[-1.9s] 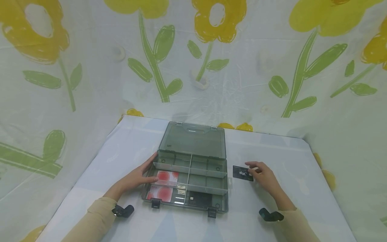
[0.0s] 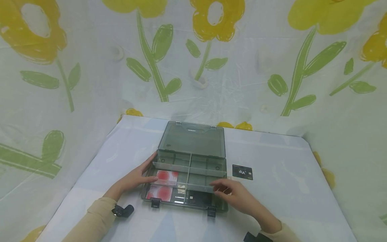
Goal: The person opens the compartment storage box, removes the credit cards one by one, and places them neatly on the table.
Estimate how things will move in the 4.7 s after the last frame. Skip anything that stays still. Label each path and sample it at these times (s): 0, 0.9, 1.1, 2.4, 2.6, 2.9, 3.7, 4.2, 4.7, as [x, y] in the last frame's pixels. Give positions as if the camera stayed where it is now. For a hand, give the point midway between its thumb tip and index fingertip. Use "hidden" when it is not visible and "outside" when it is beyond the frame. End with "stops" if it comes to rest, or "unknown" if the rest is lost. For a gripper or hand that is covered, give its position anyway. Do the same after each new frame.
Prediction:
right hand: [211, 190] [202, 197] [200, 197] [200, 197] [200, 197] [202, 196] [201, 192] [196, 192] [197, 191]

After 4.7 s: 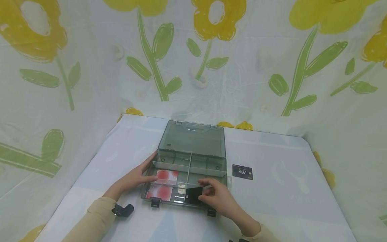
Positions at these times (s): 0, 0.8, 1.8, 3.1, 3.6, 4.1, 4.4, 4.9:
plain black chip card: [196, 195] [195, 195] [197, 196] [201, 192] [205, 189] [214, 185] [219, 182] [231, 178]
right hand: [197, 191] [196, 192] [200, 192] [207, 187] [212, 185] [220, 181] [226, 179] [238, 174]

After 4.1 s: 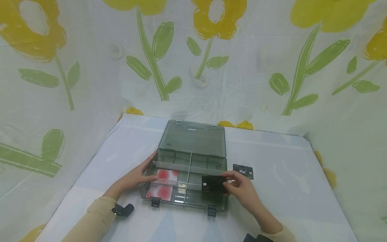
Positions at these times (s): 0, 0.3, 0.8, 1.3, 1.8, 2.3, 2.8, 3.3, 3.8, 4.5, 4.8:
plain black chip card: [214, 185] [219, 182] [231, 178] [248, 174] [259, 174] [265, 175] stops
right hand: [221, 181] [226, 179] [239, 174] [255, 170] [267, 171] [274, 173] [273, 172] [271, 172] [272, 172] [273, 170] [267, 169]

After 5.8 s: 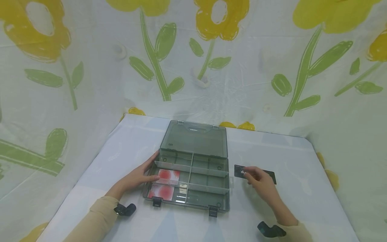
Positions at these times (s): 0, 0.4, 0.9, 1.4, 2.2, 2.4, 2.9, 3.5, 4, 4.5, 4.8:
right hand: [244, 173] [231, 171] [215, 169] [194, 168] [169, 172] [166, 172] [163, 174] [161, 175] [167, 172] stops

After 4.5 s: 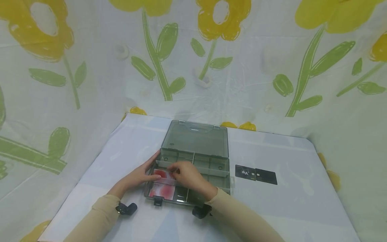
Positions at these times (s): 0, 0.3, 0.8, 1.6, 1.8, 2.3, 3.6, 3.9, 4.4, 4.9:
red and white card: [164, 176] [164, 176] [165, 177] [169, 172] [171, 171] [173, 170] [190, 170] [197, 169] [207, 171] [221, 172]
right hand: [167, 173] [167, 174] [167, 174] [173, 169] [174, 168] [178, 168] [196, 167] [203, 168] [212, 170] [228, 169]

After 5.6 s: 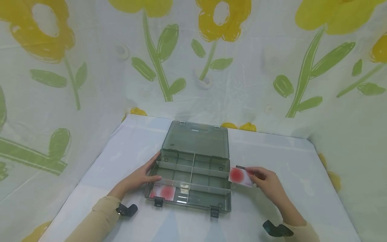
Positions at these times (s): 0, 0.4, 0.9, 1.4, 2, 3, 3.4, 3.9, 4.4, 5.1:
red and white card: [241, 177] [249, 180] [251, 187] [249, 188] [247, 188] stops
right hand: [247, 174] [255, 178] [256, 184] [254, 186] [252, 186] [252, 186] [252, 185] [252, 183] [248, 179] [234, 177]

